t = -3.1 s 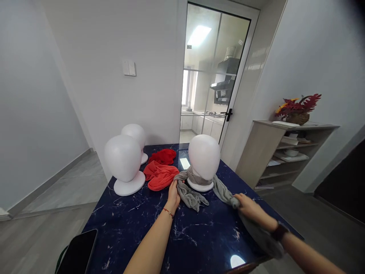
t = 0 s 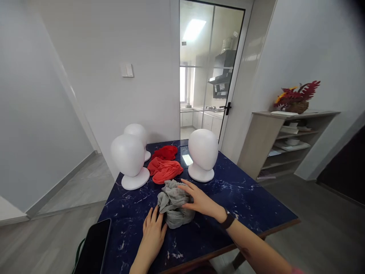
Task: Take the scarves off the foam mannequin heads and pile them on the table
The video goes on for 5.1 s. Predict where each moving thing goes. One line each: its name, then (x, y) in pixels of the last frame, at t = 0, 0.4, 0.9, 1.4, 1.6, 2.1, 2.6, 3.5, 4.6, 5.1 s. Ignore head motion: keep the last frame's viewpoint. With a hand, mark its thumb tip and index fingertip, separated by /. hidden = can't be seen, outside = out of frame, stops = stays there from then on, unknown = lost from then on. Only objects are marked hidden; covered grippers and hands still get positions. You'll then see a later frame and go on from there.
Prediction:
white foam mannequin head: (202, 155) (203, 154) (204, 155) (200, 170) (152, 189) (146, 192) (139, 193) (122, 195) stops
left hand: (163, 223)/(165, 209) (183, 221)/(184, 194) (170, 207)/(181, 194) (143, 231)/(128, 211) (116, 252)/(99, 236) (122, 227)/(110, 219) (123, 225)/(121, 213) (142, 221)/(130, 214) (156, 237)/(157, 243) (153, 236)/(152, 243)
right hand: (184, 209)/(177, 189) (199, 173)/(211, 164) (199, 170)/(206, 164) (176, 202)/(179, 188) (139, 230)/(146, 204) (131, 224)/(150, 199) (134, 221)/(150, 199) (157, 218)/(150, 202) (215, 207)/(213, 211) (217, 205)/(217, 206)

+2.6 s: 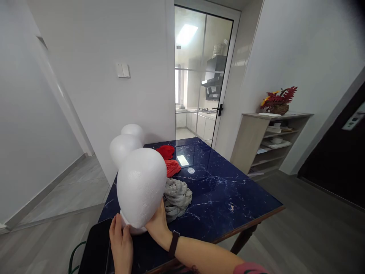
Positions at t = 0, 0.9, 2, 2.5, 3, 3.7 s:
white foam mannequin head: (141, 190) (124, 193) stops
left hand: (125, 223)/(122, 212) (144, 217)/(132, 211) (159, 231)/(160, 236) (155, 231)/(155, 237) stops
right hand: (137, 218)/(152, 195) (159, 213)/(152, 199) (213, 199)/(211, 204) (214, 198)/(214, 199) stops

